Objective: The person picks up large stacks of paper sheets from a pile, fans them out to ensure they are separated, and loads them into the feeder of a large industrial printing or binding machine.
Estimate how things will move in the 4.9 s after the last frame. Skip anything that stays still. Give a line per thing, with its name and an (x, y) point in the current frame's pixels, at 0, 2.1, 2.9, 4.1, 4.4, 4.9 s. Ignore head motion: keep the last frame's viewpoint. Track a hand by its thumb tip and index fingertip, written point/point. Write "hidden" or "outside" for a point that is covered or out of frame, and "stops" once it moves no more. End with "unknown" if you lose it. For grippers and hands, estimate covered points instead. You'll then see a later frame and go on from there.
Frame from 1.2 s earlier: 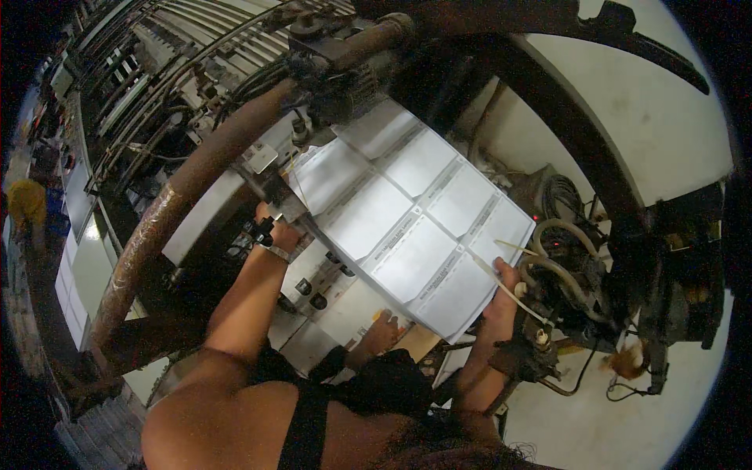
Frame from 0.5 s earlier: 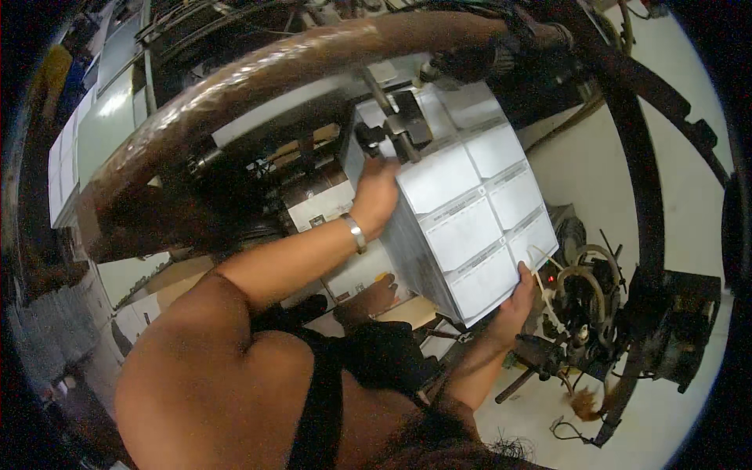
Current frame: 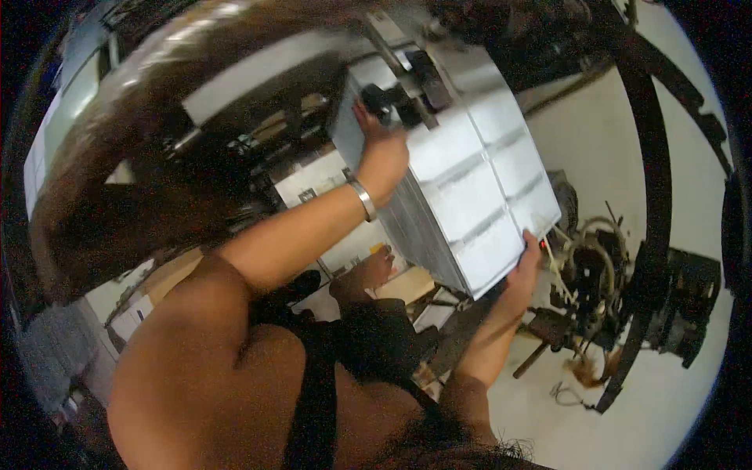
wooden block: (407, 286) (433, 292) (517, 248) (512, 258) (507, 245) (417, 291)
stack of printed sheets: (479, 170) (467, 156) stops
left hand: (400, 137)/(400, 122) (371, 99)/(370, 95) (371, 99)/(373, 96) (393, 145)/(382, 119) (376, 117)/(369, 97) (363, 94)/(358, 98)
right hand: (527, 231)/(517, 225) (407, 296)/(433, 298) (493, 246)/(506, 247) (487, 254)/(498, 250) (480, 252)/(478, 245) (400, 337)/(413, 312)

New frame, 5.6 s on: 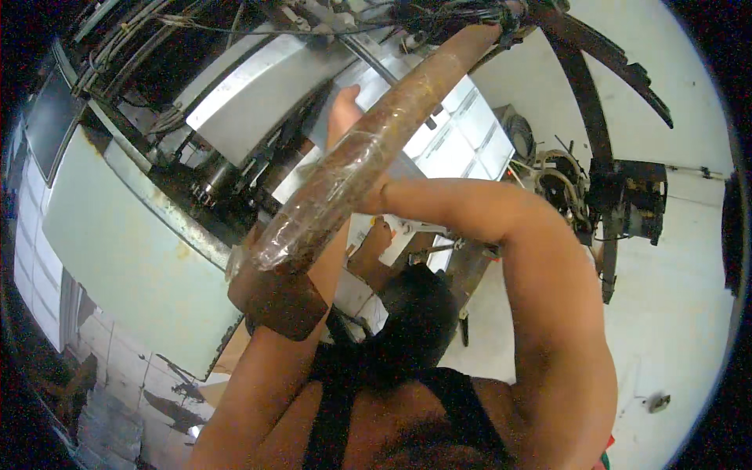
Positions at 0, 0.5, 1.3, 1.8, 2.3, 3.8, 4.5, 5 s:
left hand: (359, 91)/(368, 95) (356, 93)/(369, 88) (311, 83)/(368, 94) (338, 92)/(372, 96) (379, 368)/(384, 365) (37, 342)/(57, 341) (40, 336)/(52, 334) (32, 336)/(39, 329)
right hand: (343, 198)/(343, 189) (350, 212)/(347, 196) (390, 277)/(405, 266) (493, 207)/(469, 201) (487, 246)/(486, 233) (89, 276)/(50, 219) (83, 286)/(46, 223) (84, 290)/(45, 228)

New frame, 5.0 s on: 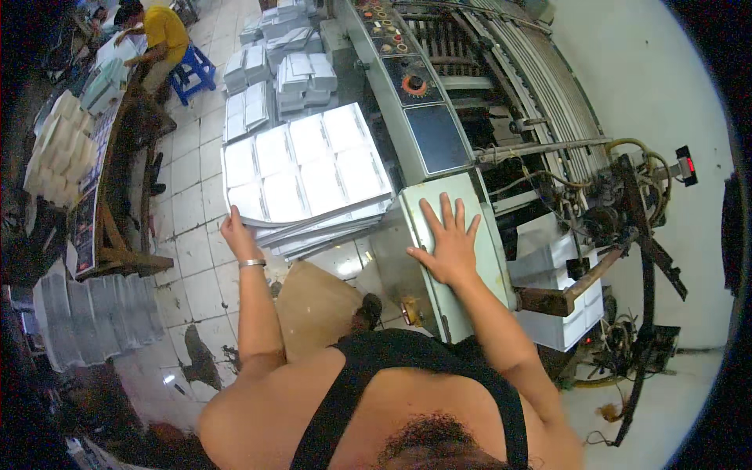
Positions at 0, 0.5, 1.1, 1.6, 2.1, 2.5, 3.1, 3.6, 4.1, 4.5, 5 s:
stack of printed sheets: (303, 164) (306, 145) (221, 132) (352, 198) (543, 206) (444, 234) (430, 245) (442, 247) (450, 250) (452, 246) (473, 250)
left hand: (236, 208)/(237, 211) (239, 140)/(229, 147) (90, 98)/(131, 7) (95, 229)/(85, 191) (345, 241)/(344, 209) (341, 224)/(345, 213) (372, 211)/(363, 214) (373, 211)/(357, 203) (391, 205)/(383, 206) (377, 188)/(374, 195) (350, 192)/(355, 185)

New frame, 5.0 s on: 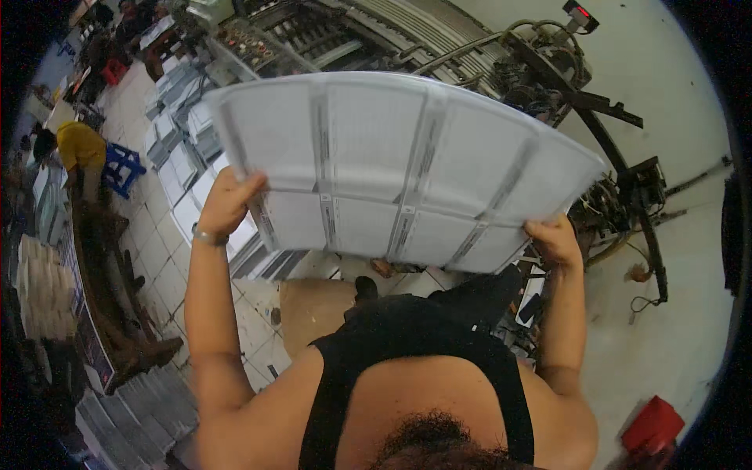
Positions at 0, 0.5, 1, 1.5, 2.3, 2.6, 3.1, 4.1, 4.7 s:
stack of printed sheets: (407, 182) (429, 168) (430, 160) (424, 172) (423, 179) (426, 173) (423, 169) (422, 170) (419, 178)
left hand: (262, 174)/(267, 169) (289, 183)/(287, 148) (276, 135)/(288, 142) (296, 142)/(299, 130) (300, 145)/(298, 131) (304, 144)/(300, 130) (298, 144)/(285, 116) (310, 145)/(302, 122) (293, 155)/(291, 137)
right hand: (526, 223)/(522, 202) (518, 233)/(526, 216) (530, 221)/(534, 204) (526, 218)/(537, 201) (511, 218)/(529, 198) (510, 211)/(527, 194) (508, 210)/(521, 193) (507, 210)/(521, 192) (509, 226)/(523, 213)

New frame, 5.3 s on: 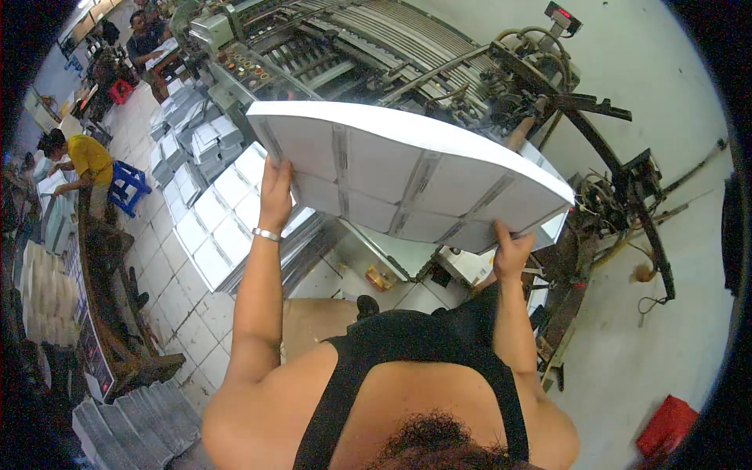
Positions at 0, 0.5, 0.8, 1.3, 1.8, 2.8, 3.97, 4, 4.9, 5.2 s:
stack of printed sheets: (411, 182) (411, 179) (410, 181) (409, 175) (402, 177) (374, 225) (367, 227) (368, 226) (544, 267) (598, 355)
left hand: (286, 163)/(285, 146) (273, 157)/(286, 158) (264, 157)/(286, 162) (265, 154)/(288, 161) (266, 143)/(289, 151) (310, 133)/(299, 152) (257, 205)/(264, 204) (256, 204)/(264, 203) (361, 106)/(390, 92) (564, 236)/(573, 239)
right hand: (497, 223)/(511, 212) (497, 226)/(509, 215) (496, 228)/(509, 215) (497, 239)/(503, 221) (493, 237)/(495, 220) (441, 270)/(441, 255) (438, 266)/(433, 256) (437, 266)/(433, 256) (590, 349)/(595, 326) (584, 447)/(597, 430)

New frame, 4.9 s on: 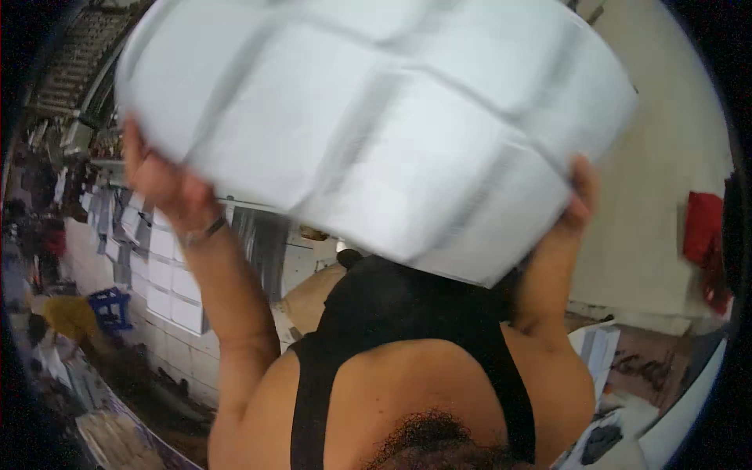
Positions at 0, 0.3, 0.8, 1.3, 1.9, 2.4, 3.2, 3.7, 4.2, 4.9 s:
stack of printed sheets: (382, 106) (571, 176) (555, 211) (559, 203) (534, 188) (538, 196) (529, 199) stops
left hand: (129, 120)/(156, 85) (428, 68)/(446, 65) (467, 125)/(473, 127) (461, 108)/(469, 110) (445, 133)/(457, 133) (436, 145)/(441, 149) (422, 150)/(422, 146) (425, 148)/(428, 147) (424, 145)/(430, 147) (492, 201)/(482, 184)
right hand: (548, 172)/(541, 142) (625, 293)/(630, 264) (608, 287)/(612, 266) (610, 274)/(616, 250) (601, 260)/(597, 244) (600, 268)/(602, 256) (575, 264)/(579, 253) (570, 270)/(573, 258) (565, 258)/(583, 248) (571, 255)/(580, 244)

